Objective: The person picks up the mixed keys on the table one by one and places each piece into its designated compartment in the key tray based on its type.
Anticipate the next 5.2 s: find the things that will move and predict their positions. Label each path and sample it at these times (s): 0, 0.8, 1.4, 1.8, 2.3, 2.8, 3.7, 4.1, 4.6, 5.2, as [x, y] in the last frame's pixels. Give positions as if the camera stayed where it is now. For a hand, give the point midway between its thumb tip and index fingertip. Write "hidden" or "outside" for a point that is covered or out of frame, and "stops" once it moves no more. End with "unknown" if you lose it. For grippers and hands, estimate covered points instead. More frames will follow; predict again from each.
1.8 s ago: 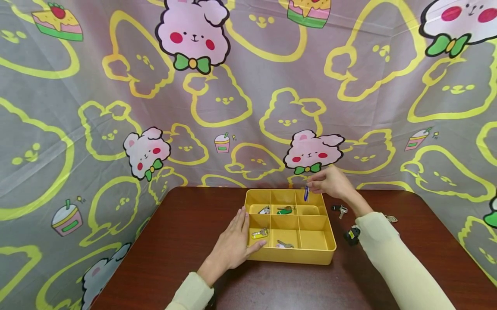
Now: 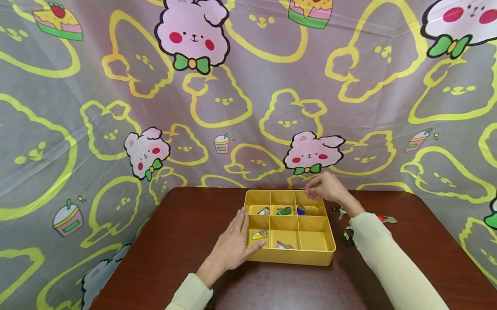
right hand: [306, 191] [312, 191] [318, 193] [323, 194] [330, 198] [336, 199] [337, 200] [340, 202] [342, 205] [342, 207]

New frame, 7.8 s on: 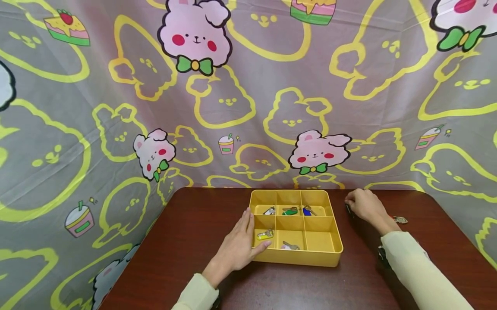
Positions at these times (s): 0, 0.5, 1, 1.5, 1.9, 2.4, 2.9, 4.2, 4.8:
key with black tag: [349, 209] [344, 204] [342, 204] [341, 202] [340, 197] [336, 192] [330, 190] [314, 186] [303, 185]
right hand: [347, 202] [345, 199] [344, 199] [344, 196] [344, 192] [339, 186] [333, 183] [317, 179] [307, 179]

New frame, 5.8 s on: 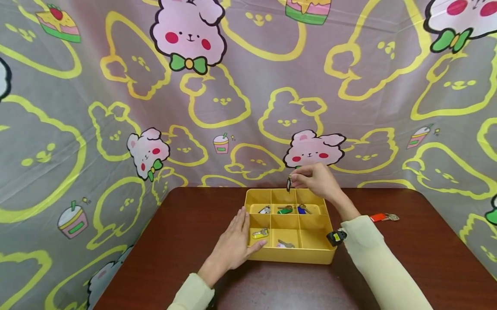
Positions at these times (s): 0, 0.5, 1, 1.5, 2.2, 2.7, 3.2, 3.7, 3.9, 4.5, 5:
key with black tag: [289, 184] [282, 184] [279, 182] [275, 182] [267, 184] [261, 185] [259, 185] [258, 186] [258, 187] [259, 190] [258, 192]
right hand: [291, 178] [285, 176] [281, 174] [276, 175] [267, 176] [262, 178] [259, 178] [258, 178] [258, 180] [258, 183] [258, 186]

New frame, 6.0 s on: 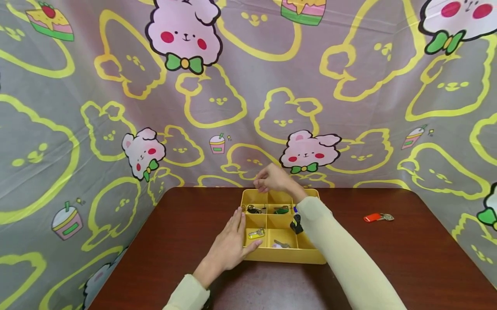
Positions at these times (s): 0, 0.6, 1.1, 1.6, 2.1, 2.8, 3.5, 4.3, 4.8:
right hand: [255, 185] [258, 184] [264, 184] [272, 185] [283, 187] [300, 192] [327, 198] [344, 202] [351, 202]

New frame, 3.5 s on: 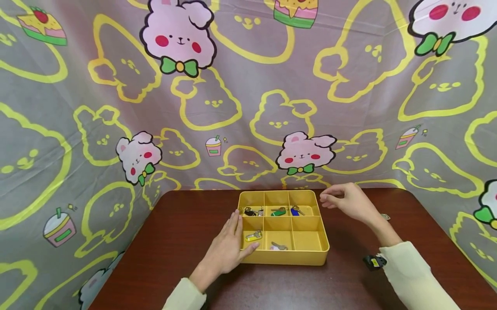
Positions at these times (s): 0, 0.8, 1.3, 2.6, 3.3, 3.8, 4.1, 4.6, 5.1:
right hand: [322, 199] [339, 202] [346, 202] [365, 204] [372, 208] [375, 211] [377, 212] [378, 215] [379, 216]

